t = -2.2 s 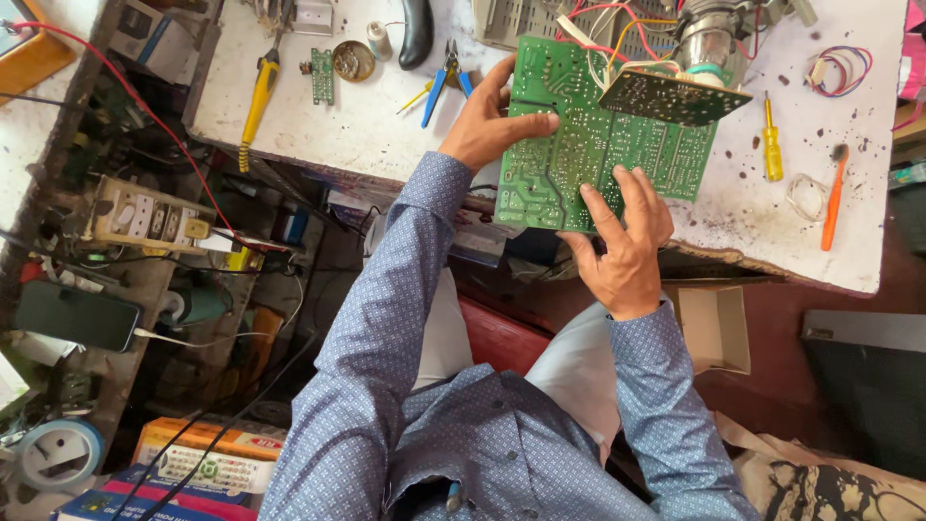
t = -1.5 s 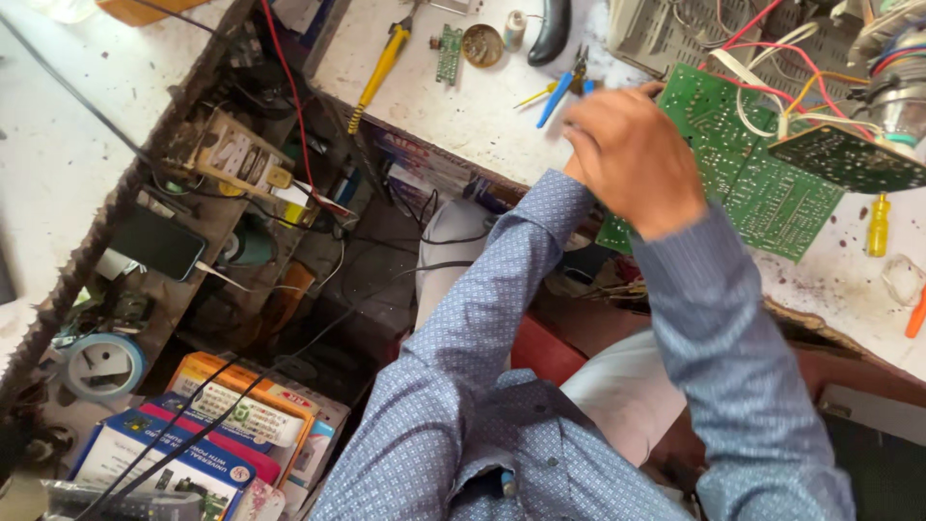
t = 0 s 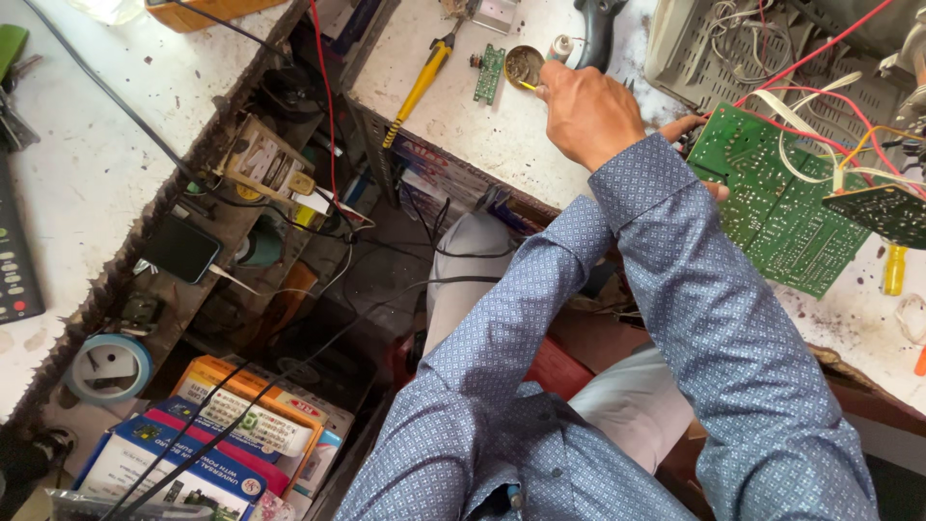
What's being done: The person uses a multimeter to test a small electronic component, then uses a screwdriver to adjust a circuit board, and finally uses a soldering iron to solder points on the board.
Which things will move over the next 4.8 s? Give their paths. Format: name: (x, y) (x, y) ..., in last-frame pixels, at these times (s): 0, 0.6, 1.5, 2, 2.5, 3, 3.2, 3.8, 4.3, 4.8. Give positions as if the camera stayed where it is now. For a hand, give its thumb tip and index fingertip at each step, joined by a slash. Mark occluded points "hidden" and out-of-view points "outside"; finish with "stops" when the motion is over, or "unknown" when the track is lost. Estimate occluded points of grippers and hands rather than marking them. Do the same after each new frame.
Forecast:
large green circuit board: hidden hidden (754, 226) (773, 243) (768, 247) (763, 245) stops
small yellow screwdriver: (538, 90) (550, 74) (657, 199) (763, 225) (761, 215) (759, 214) (757, 212) (765, 216) (784, 228) (783, 222)
right hand: (543, 92)/(558, 96) (550, 78)/(547, 65) (679, 213)/(675, 192) (781, 238)/(790, 229) (789, 225)/(791, 217) (790, 222)/(786, 218) (791, 221)/(787, 215) (784, 223)/(792, 216) (810, 239)/(815, 233) (817, 233)/(797, 234)

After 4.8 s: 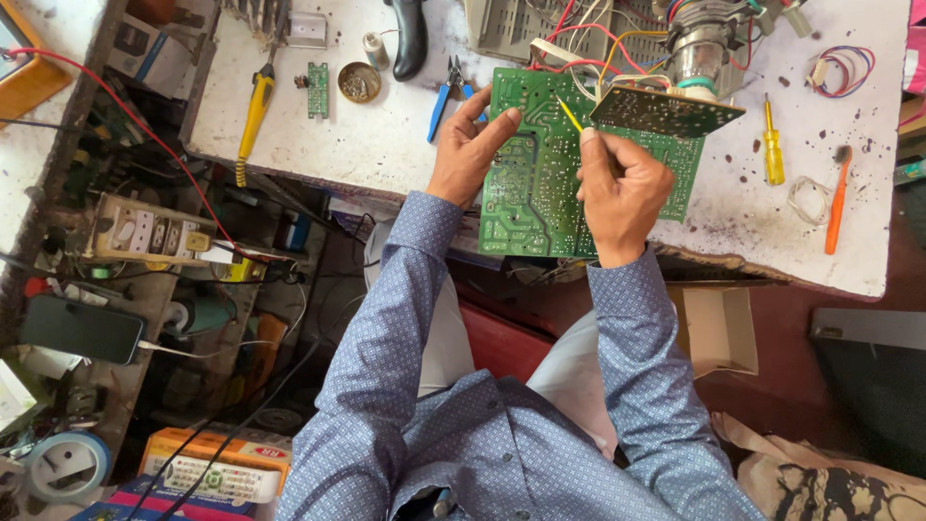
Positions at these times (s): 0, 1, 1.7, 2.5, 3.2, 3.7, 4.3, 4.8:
large green circuit board: (583, 165) (584, 165) (580, 164) (578, 145) (582, 140) stops
small yellow screwdriver: (582, 133) (568, 154) (565, 153) (496, 126) (359, 77) (348, 62) (353, 92) (352, 63)
right hand: (588, 134)/(580, 141) (562, 159)/(569, 158) (570, 158)/(566, 166) (491, 134)/(499, 122) (347, 73)/(361, 74) (346, 73)/(346, 57) (350, 82)/(373, 78) (353, 68)/(340, 58)

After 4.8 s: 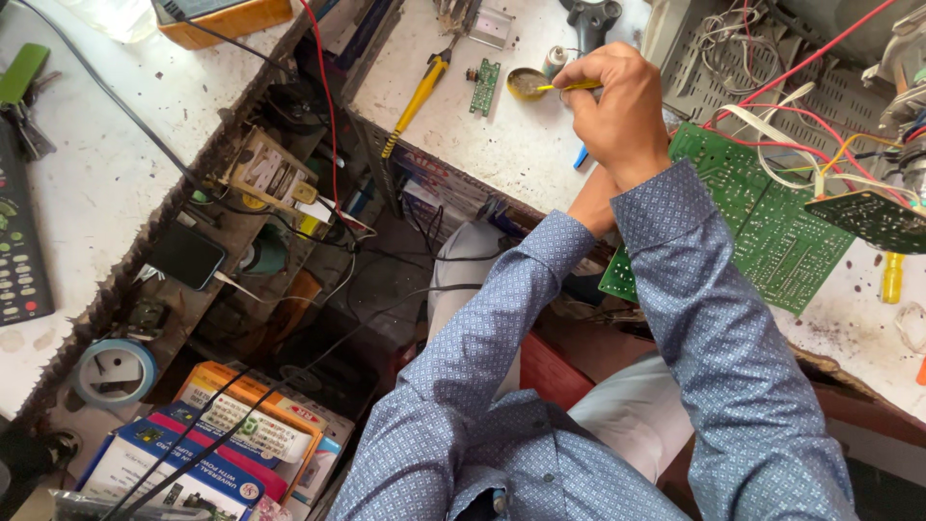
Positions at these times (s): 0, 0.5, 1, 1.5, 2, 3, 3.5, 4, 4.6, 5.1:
large green circuit board: (735, 220) (735, 235) (748, 252) stops
small yellow screwdriver: (573, 85) (621, 148) (753, 262) (756, 251) (752, 251) (732, 243) (743, 238) (732, 235) (741, 230) (744, 226)
left hand: (663, 181)/(663, 152) (664, 187)/(673, 158) (705, 187)/(701, 152) (701, 187)/(700, 153) (701, 186)/(701, 151) (701, 185)/(701, 153) (703, 185)/(702, 152) (701, 184)/(700, 151) stops
right hand: (570, 90)/(564, 76) (646, 156)/(643, 153) (770, 280)/(776, 266) (772, 260)/(778, 252) (764, 261)/(774, 254) (737, 255)/(747, 252) (752, 250)/(761, 246) (743, 246)/(750, 243) (750, 242)/(754, 240) (757, 236)/(767, 231)

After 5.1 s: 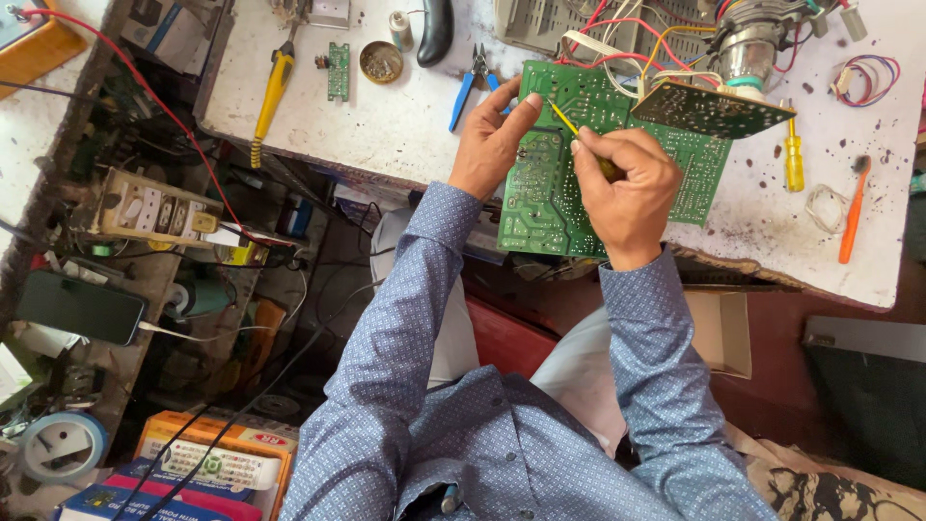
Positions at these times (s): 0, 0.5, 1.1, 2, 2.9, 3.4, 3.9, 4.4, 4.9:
large green circuit board: (609, 161) (611, 162) (611, 160) (620, 150) (615, 156) (579, 173) (569, 177) stops
small yellow screwdriver: (579, 137) (587, 129) (591, 131) hidden (409, 122) stops
yellow soldering iron: (278, 78) (278, 78) (278, 78) (278, 78) (294, 106) (542, 292) outside (827, 348) (825, 333)
left hand: (535, 101)/(537, 75) (536, 100)/(536, 75) (534, 100)/(536, 75) (538, 104)/(525, 78) (542, 98)/(543, 73) (486, 142)/(511, 105) (504, 115)/(520, 116) (491, 107)/(502, 116) (501, 106)/(513, 106)
right hand: (579, 144)/(586, 136) (588, 137)/(593, 128) (586, 139)/(590, 136) (399, 143)/(408, 134) (268, 150)/(280, 132) (775, 408)/(749, 391) outside (836, 338)/(842, 335) (833, 316)/(836, 315)

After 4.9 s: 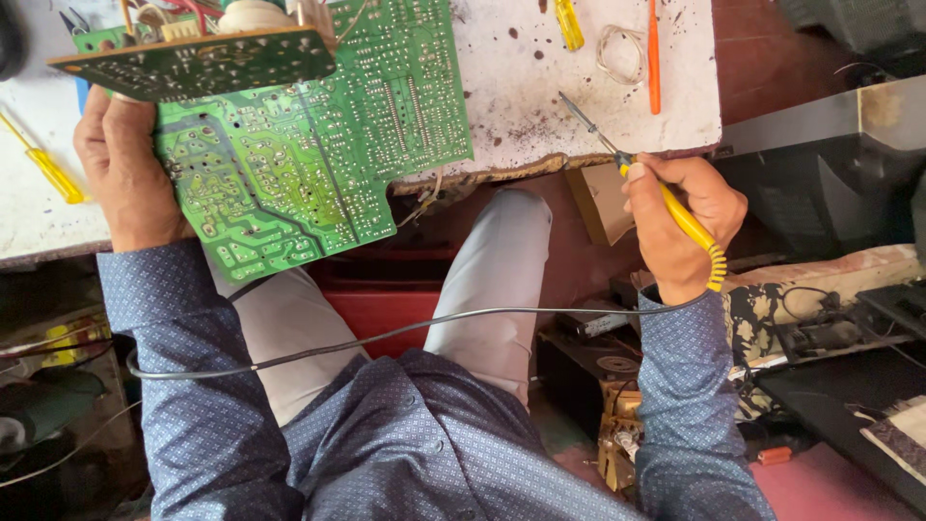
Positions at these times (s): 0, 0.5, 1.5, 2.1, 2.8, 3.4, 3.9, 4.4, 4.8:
yellow soldering iron: (645, 184) (643, 176) (641, 173) (640, 180) (633, 180) (635, 184) (622, 178) stops
right hand: (640, 165)/(642, 163) (641, 160)/(639, 161) (638, 152)/(637, 164) (637, 157)/(636, 167) (631, 159)/(629, 173) (635, 163)/(633, 177) (620, 159)/(618, 172) stops

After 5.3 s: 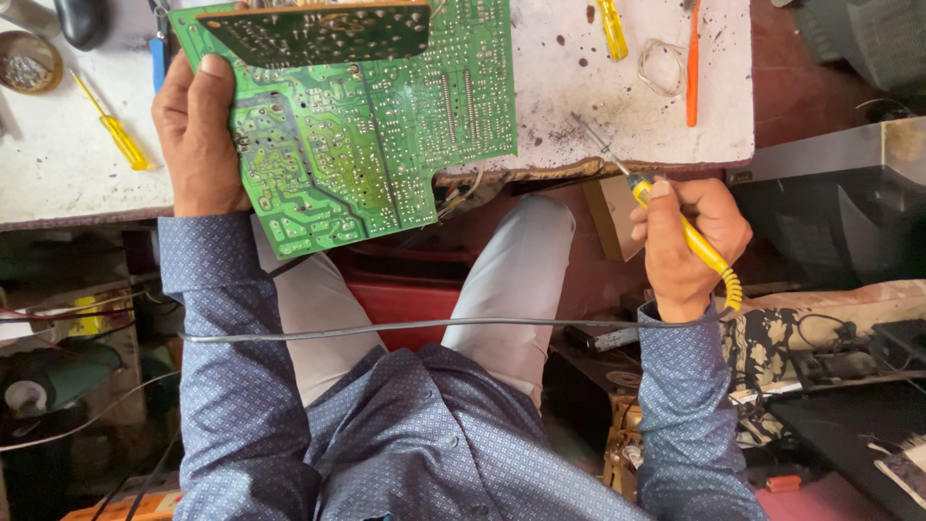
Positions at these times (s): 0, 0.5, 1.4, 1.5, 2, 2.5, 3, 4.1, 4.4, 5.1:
large green circuit board: (354, 113) (389, 109) (389, 110) (390, 111) (389, 110) (390, 109) (394, 109) (393, 110) (394, 110) (381, 114)
yellow soldering iron: (657, 203) (659, 223) (422, 120) (423, 120) (423, 122) (423, 131) (425, 126) (421, 132) (425, 131) (741, 191)
left hand: (209, 65)/(232, 38) (240, 67)/(248, 46) (264, 63)/(262, 26) (265, 64)/(263, 27) (263, 64)/(263, 28) (266, 63)/(266, 28) (270, 65)/(268, 29) (267, 65)/(266, 28) (271, 66)/(268, 30) (247, 71)/(265, 60)
right hand: (660, 182)/(657, 198) (670, 199)/(661, 224) (441, 99)/(445, 123) (441, 99)/(446, 123) (443, 102)/(448, 124) (444, 116)/(447, 133) (447, 110)/(448, 128) (442, 116)/(446, 135) (446, 116)/(449, 135) (760, 173)/(748, 190)

